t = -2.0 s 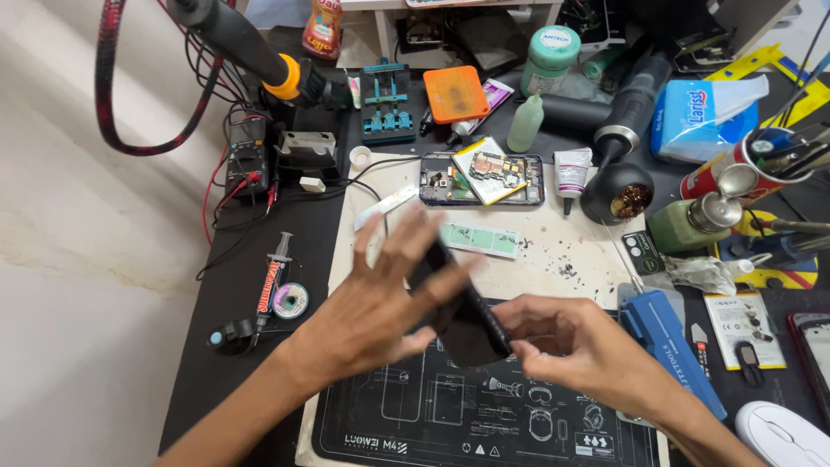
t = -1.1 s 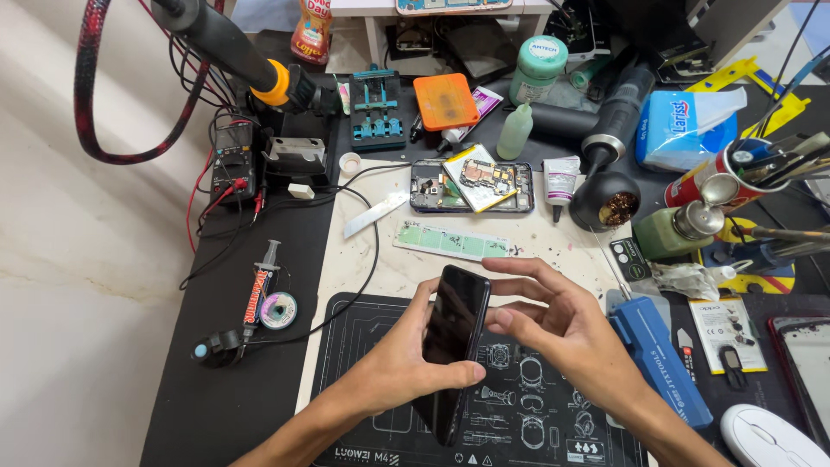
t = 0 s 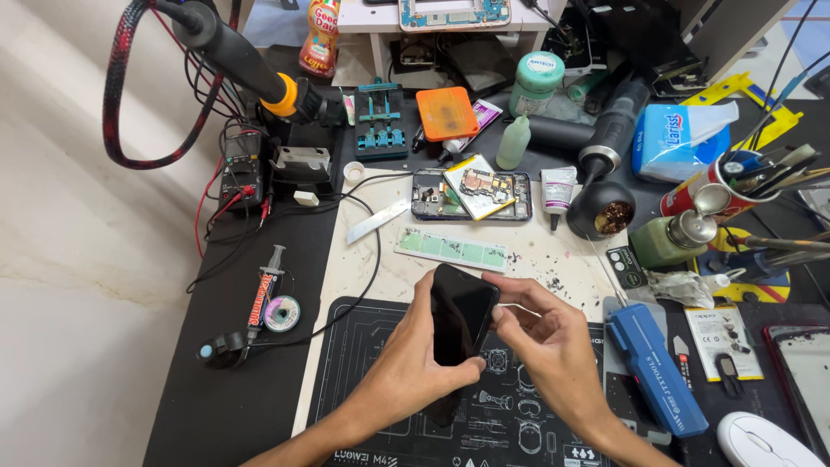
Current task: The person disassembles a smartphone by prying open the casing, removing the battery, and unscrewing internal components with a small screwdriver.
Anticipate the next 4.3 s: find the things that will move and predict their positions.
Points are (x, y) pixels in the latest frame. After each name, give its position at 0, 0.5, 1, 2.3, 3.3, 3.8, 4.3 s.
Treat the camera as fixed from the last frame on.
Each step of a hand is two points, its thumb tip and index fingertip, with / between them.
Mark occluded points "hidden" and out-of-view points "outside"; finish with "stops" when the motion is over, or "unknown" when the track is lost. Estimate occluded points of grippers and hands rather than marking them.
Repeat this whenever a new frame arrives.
black smartphone: (459, 335) (449, 326) (441, 327) (458, 353) (463, 345) (428, 298) (427, 306)
left hand: (480, 369)/(436, 270) (460, 369)/(427, 263) (434, 380)/(430, 272) (429, 405)/(455, 313) (428, 381)/(464, 293) (426, 303)/(440, 239) (414, 320)/(449, 241)
right hand: (497, 315)/(484, 280) (498, 306)/(478, 291) (489, 322)/(472, 317) (494, 334)/(469, 314) (499, 313)/(479, 304) (441, 381)/(446, 320) (440, 388)/(444, 313)

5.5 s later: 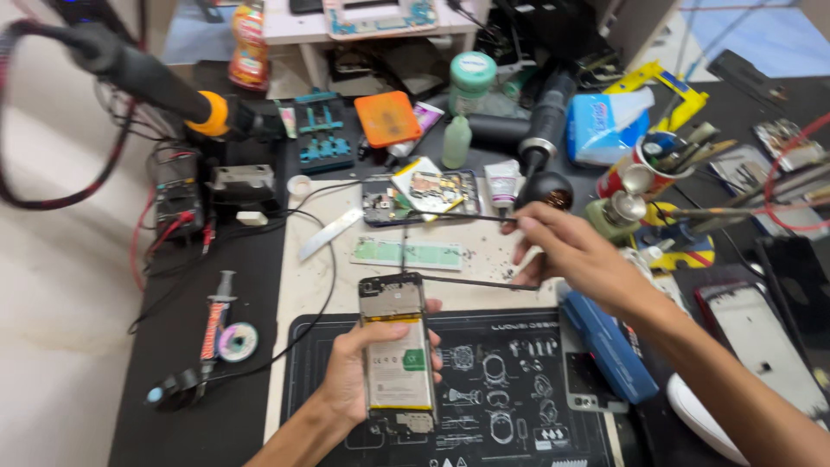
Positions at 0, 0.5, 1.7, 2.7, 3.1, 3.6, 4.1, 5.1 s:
black smartphone: (397, 355) (362, 366) (437, 369) (471, 376) (441, 386) (449, 396) (446, 399) (455, 408)
black plastic phone frame: (469, 250) (373, 263) stops
small black screwdriver: hidden hidden hidden (592, 266) (510, 338) (461, 332) (448, 340) (429, 339)
left hand: (398, 327)/(435, 305) (362, 333)/(401, 307) (439, 350)/(433, 299) (465, 348)/(456, 318) (435, 372)/(403, 325) (438, 383)/(411, 332) (432, 374)/(423, 339) (461, 391)/(455, 314)
right hand: (531, 224)/(510, 238) (429, 252)/(417, 227) (679, 162)/(697, 147) (637, 279)/(636, 241) (521, 348)/(529, 326) (462, 357)/(477, 319) (443, 363)/(459, 330) (434, 359)/(451, 343)

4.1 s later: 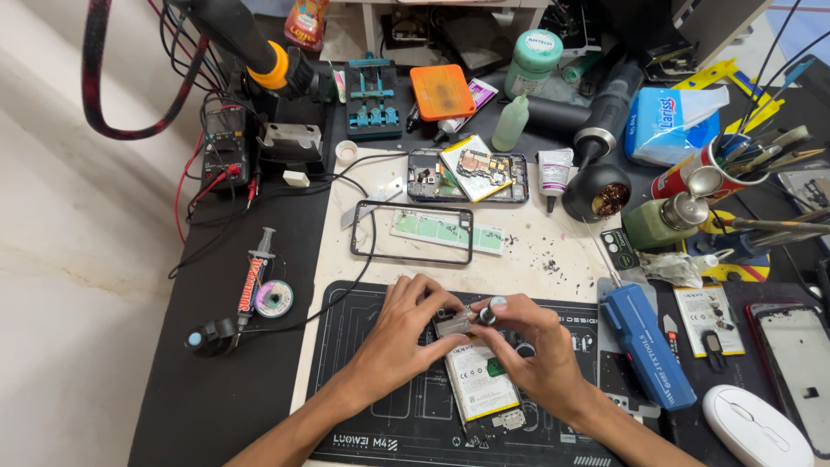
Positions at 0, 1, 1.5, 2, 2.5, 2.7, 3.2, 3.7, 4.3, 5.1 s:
black smartphone: (479, 371) (492, 381) (488, 372) (483, 375) (483, 374) (484, 371) stops
small black screwdriver: (486, 314) (471, 310) (472, 308) (479, 318) (472, 306) (494, 289) (534, 266) (530, 275) (530, 282) (529, 284)
left hand: (466, 346)/(459, 311) (496, 364)/(495, 290) (479, 350)/(496, 285) (479, 342)/(473, 299) (477, 362)/(467, 299) (481, 337)/(482, 292) (465, 290)/(456, 289) (450, 275)/(443, 274) (445, 272)/(435, 269) (396, 238)/(413, 218)
right hand: (478, 336)/(501, 304) (472, 331)/(494, 316) (480, 329)/(481, 311) (477, 342)/(490, 320) (482, 323)/(483, 304) (504, 304)/(509, 286) (534, 262)/(550, 238) (534, 276)/(549, 255) (532, 288)/(541, 267) (524, 291)/(538, 266)

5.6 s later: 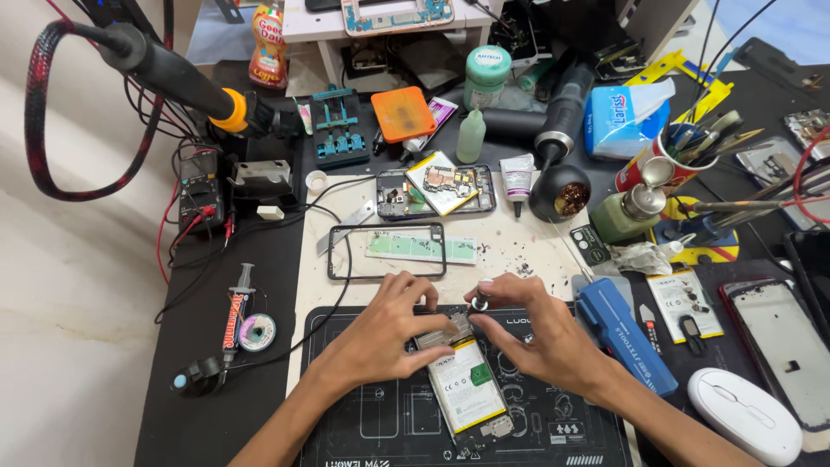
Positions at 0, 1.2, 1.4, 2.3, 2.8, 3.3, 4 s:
small black screwdriver: (479, 302) (449, 313) (470, 283) (474, 289) (455, 294) (466, 298) (465, 292)
left hand: (449, 358)/(449, 330) (444, 358)/(447, 341) (443, 356)/(450, 341) (441, 350)/(449, 340) (440, 353)/(449, 341) (442, 342)/(447, 329) (437, 314)/(441, 305)
right hand: (478, 324)/(490, 283) (456, 326)/(464, 293) (460, 300)/(488, 261) (465, 304)/(490, 269) (461, 304)/(466, 288) (459, 308)/(471, 288) (461, 305)/(471, 282)

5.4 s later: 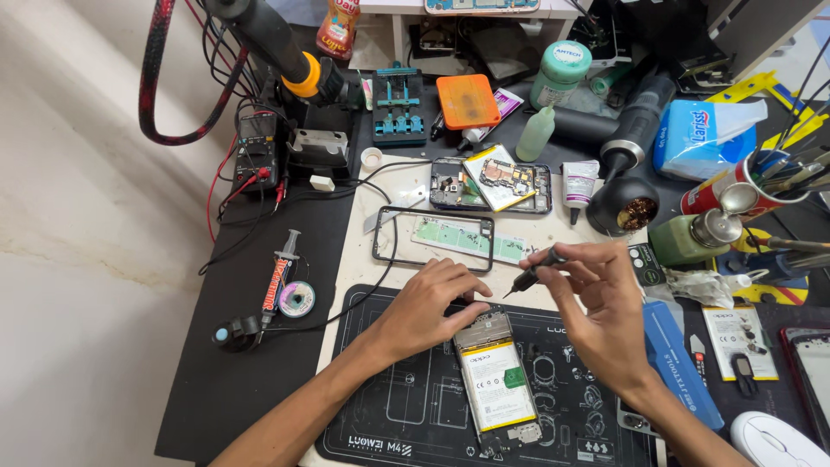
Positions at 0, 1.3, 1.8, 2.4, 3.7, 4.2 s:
small black screwdriver: (532, 274) (521, 281) (519, 283) (534, 275) (475, 310) (473, 303)
left hand: (483, 312)/(482, 295) (484, 315)/(486, 297) (484, 315)/(486, 298) (475, 287)/(471, 280) (453, 336)/(454, 313) (455, 336)/(453, 312)
right hand: (546, 278)/(559, 253) (531, 286)/(541, 264) (531, 289)/(538, 266) (550, 284)/(570, 260) (474, 317)/(498, 297) (468, 314)/(477, 296)

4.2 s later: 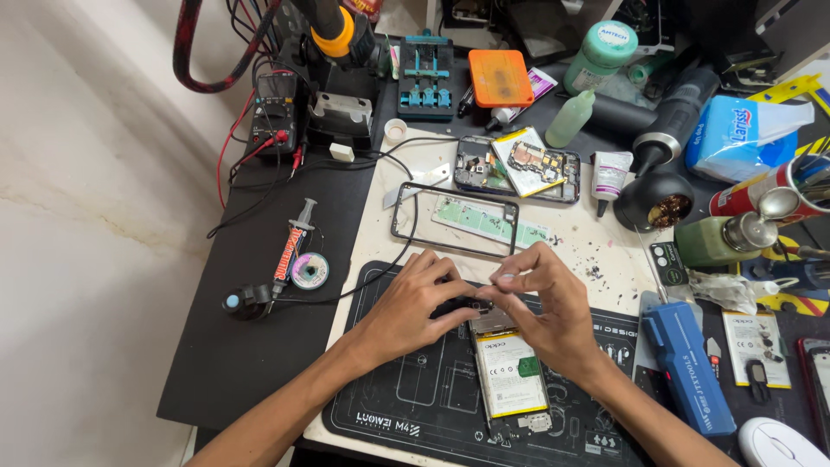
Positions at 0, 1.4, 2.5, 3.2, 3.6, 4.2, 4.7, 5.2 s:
black smartphone: (510, 371) (520, 372) (517, 369) (518, 366) (528, 365) (523, 368) (512, 356) (510, 358)
small black screwdriver: (497, 287) (505, 289) (512, 271) (560, 271) (559, 306) (562, 310) (534, 287) (531, 299)
left hand: (474, 319)/(472, 294) (506, 325)/(504, 227) (490, 305)/(479, 291) (483, 238)/(483, 214) (519, 333)/(524, 308) (515, 384)/(519, 310) (507, 361)/(505, 297) (508, 354)/(503, 300)
right hand: (490, 298)/(503, 280) (495, 304)/(508, 285) (528, 279)/(537, 256) (573, 287)/(593, 265) (570, 320)/(585, 301) (553, 324)/(578, 307) (540, 297)/(548, 275) (528, 309)/(543, 294)

